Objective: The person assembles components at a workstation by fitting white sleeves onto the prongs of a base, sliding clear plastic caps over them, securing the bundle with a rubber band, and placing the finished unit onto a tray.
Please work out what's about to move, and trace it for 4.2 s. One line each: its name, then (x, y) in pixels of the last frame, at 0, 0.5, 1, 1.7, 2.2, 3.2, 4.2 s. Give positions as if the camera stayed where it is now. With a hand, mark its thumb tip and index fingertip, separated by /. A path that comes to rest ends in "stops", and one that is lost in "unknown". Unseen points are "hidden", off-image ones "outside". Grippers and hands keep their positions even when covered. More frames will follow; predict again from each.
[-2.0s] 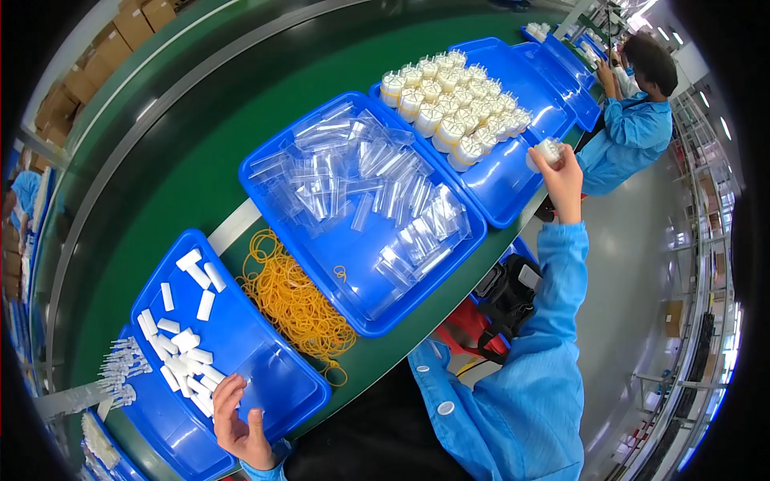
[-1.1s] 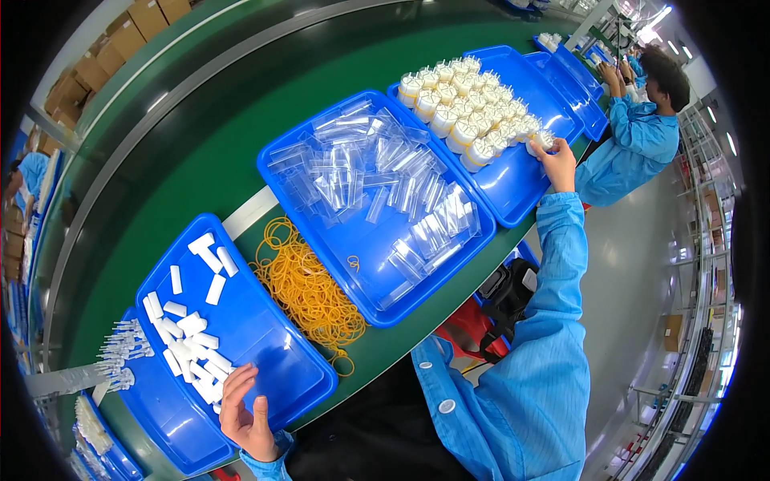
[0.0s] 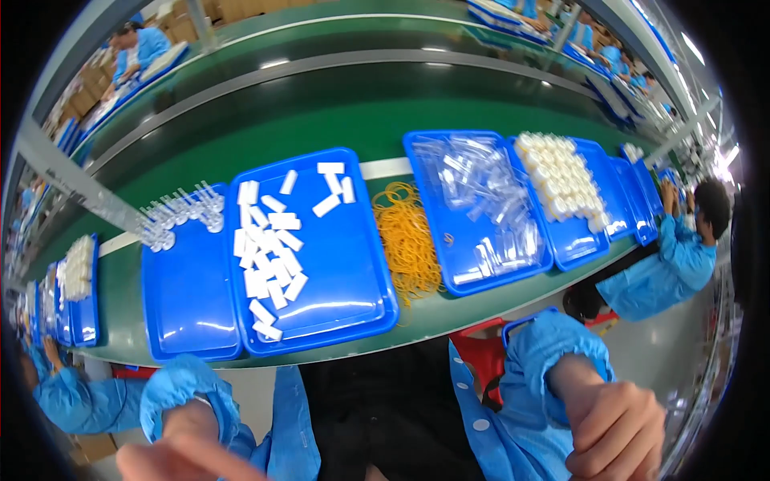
grey pronged base: hidden (154, 238) (154, 238) (151, 259) (279, 354) (292, 314) (301, 320)
white sleeve: (289, 182) (289, 182) (289, 182) (289, 180) (311, 216) (356, 318) (359, 290)

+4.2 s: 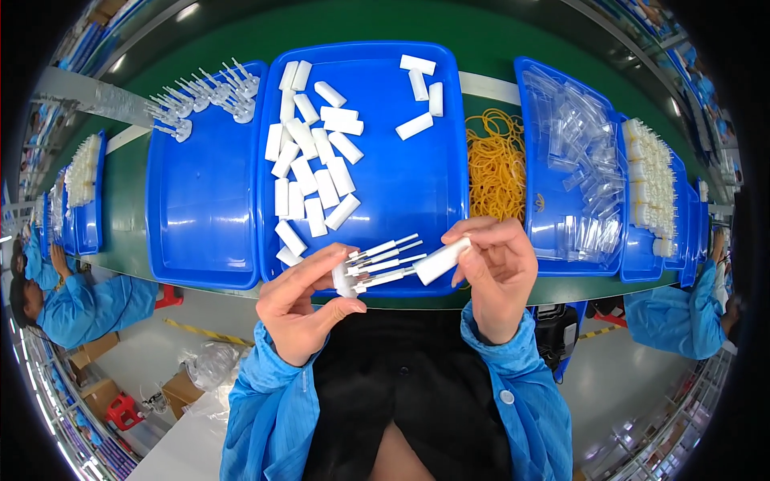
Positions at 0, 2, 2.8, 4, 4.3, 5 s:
grey pronged base: (346, 279) (282, 264) (270, 252) (334, 259) (337, 263) (330, 268)
white sleeve: (442, 261) (310, 268) (289, 268) (364, 260) (367, 270) hidden
white sleeve: (345, 147) (345, 147) (360, 147) (415, 247) (416, 258) (364, 268)
left hand: (365, 305)/(343, 251) (296, 288)/(283, 243) (276, 274)/(277, 249) (354, 285)/(335, 239) (352, 284)/(336, 237) (353, 293)/(331, 243)

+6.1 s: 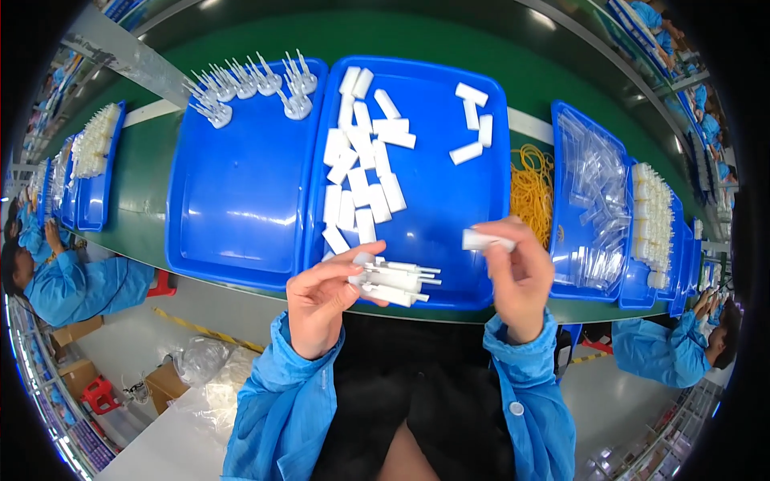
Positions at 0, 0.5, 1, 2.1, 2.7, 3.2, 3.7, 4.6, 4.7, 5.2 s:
grey pronged base: (361, 274) (382, 289) (392, 290) (395, 292) (316, 275) (330, 265) (386, 282) (395, 281) stops
white sleeve: (486, 240) (494, 273) (474, 275) (436, 294) (345, 284) hidden hidden hidden hidden hidden
white sleeve: (392, 192) (392, 192) (392, 192) (392, 192) (392, 192) (442, 215) (497, 265) (475, 274) (478, 275) (479, 269)
left hand: (356, 292)/(358, 260) (395, 314)/(383, 265) (402, 313)/(392, 267) (409, 318)/(398, 268) (325, 296)/(313, 250) (327, 277)/(326, 251) (394, 304)/(386, 261) (403, 302)/(399, 259) (403, 302)/(399, 259) (408, 308)/(402, 264)
right hand: (486, 245)/(477, 232) (512, 271)/(504, 258) (484, 274)/(489, 256) (453, 296)/(469, 277) (415, 235)/(412, 205) (445, 230)/(443, 207) (488, 273)/(485, 256) (478, 272)/(483, 257) (484, 273)/(484, 258) (484, 265)/(487, 248)

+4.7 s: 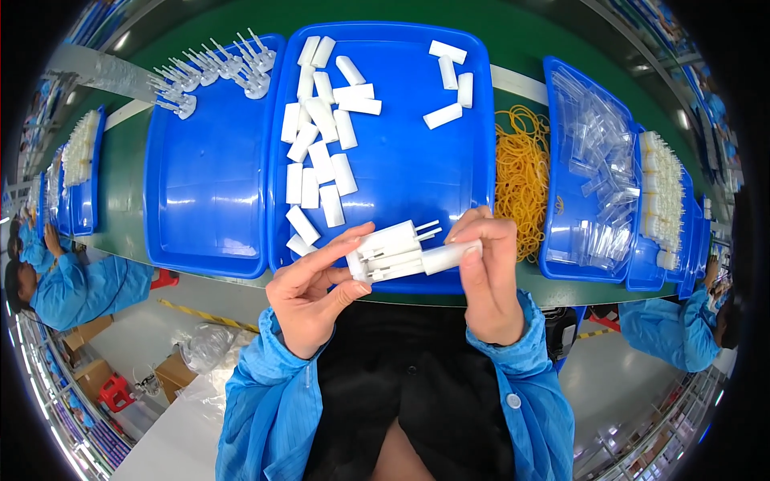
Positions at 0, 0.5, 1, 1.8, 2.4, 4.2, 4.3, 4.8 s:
grey pronged base: (359, 266) (362, 268) (359, 268) (363, 270) (321, 263) (363, 268) stops
white sleeve: (451, 256) (451, 249) (447, 249) (408, 270) (348, 273) hidden hidden hidden
white sleeve: (443, 115) (443, 115) (443, 115) (443, 115) (441, 116) (449, 253) (450, 253) (426, 261)
left hand: (369, 286)/(360, 239) (374, 293)/(364, 245) (373, 292)/(361, 244) (373, 293)/(363, 245) (315, 277)/(324, 236) (371, 293)/(362, 253) stops
right hand: (460, 253)/(460, 235) (460, 244)/(464, 223) (464, 242)/(472, 225) (437, 262)/(440, 242) (460, 134)/(454, 108) (476, 237)/(458, 234) (478, 234)/(459, 231) (452, 256)/(459, 238)

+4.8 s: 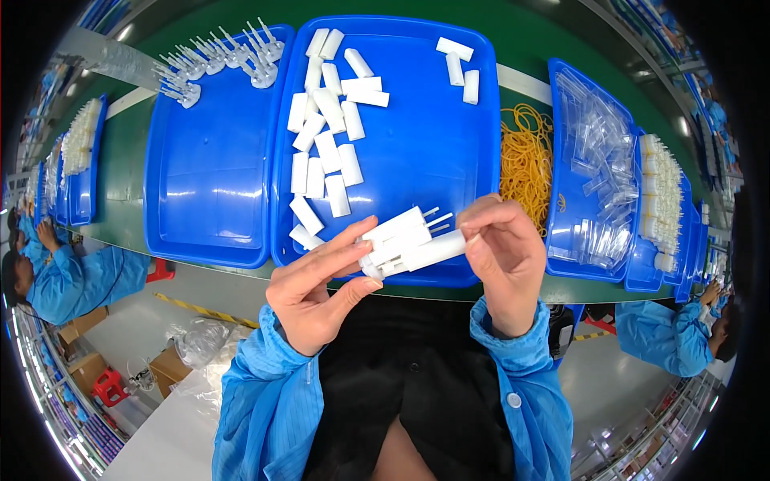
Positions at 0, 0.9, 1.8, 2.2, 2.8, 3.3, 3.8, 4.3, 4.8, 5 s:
grey pronged base: (371, 260) (376, 238) (372, 250) (374, 248) (369, 256) (359, 255) (354, 257) (346, 254) (348, 253) (362, 252)
clear plastic cap: hidden hidden (572, 206) (544, 250) (473, 258) (439, 266) (429, 269) (429, 263) (432, 261) (451, 256)
left hand: (376, 286)/(370, 243) (376, 264)/(360, 202) (379, 281)/(371, 224) (382, 280)/(377, 227) (378, 286)/(374, 244) (390, 289)/(390, 260) (392, 285)/(390, 267) (380, 280)/(383, 265) (384, 275)/(386, 260) (383, 278)/(378, 263)
right hand: (460, 247)/(467, 229) (583, 243)/(601, 248) (568, 210)/(577, 199) (551, 257)/(550, 243) (479, 267)/(490, 243) (444, 272)/(450, 252) (436, 276)/(441, 259) (435, 271)/(440, 250) (434, 273)/(439, 250) (458, 265)/(455, 245)

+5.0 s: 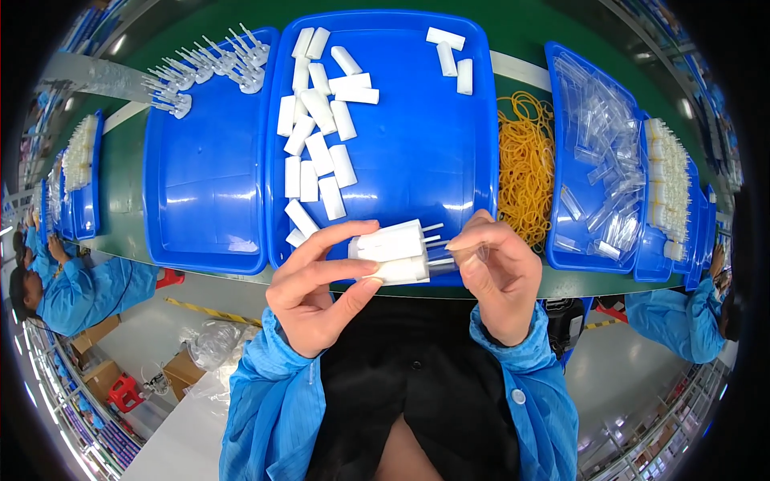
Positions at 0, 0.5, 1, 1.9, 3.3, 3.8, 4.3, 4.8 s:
grey pronged base: (356, 256) (360, 258) (358, 269) (375, 290) (386, 276) (378, 263) (384, 268) (357, 273)
clear plastic cap: (448, 256) (450, 259) (454, 263) (437, 293) (445, 265) hidden hidden hidden
clear plastic cap: (570, 202) (570, 202) (570, 202) (570, 202) (570, 202) (571, 206) (574, 244) (463, 270)
left hand: (379, 281)/(373, 266) (378, 282)/(375, 260) (367, 293)/(363, 253) (384, 312)/(388, 275) (394, 297)/(397, 261) (375, 280)/(380, 246) (384, 294)/(382, 268) (370, 306)/(362, 274)
right hand: (455, 266)/(451, 245) (456, 265)/(459, 245) (480, 268)/(474, 243) (442, 312)/(454, 285) (452, 286)/(464, 269) (582, 214)/(594, 207) (587, 243)/(583, 229) (480, 271)/(471, 257)

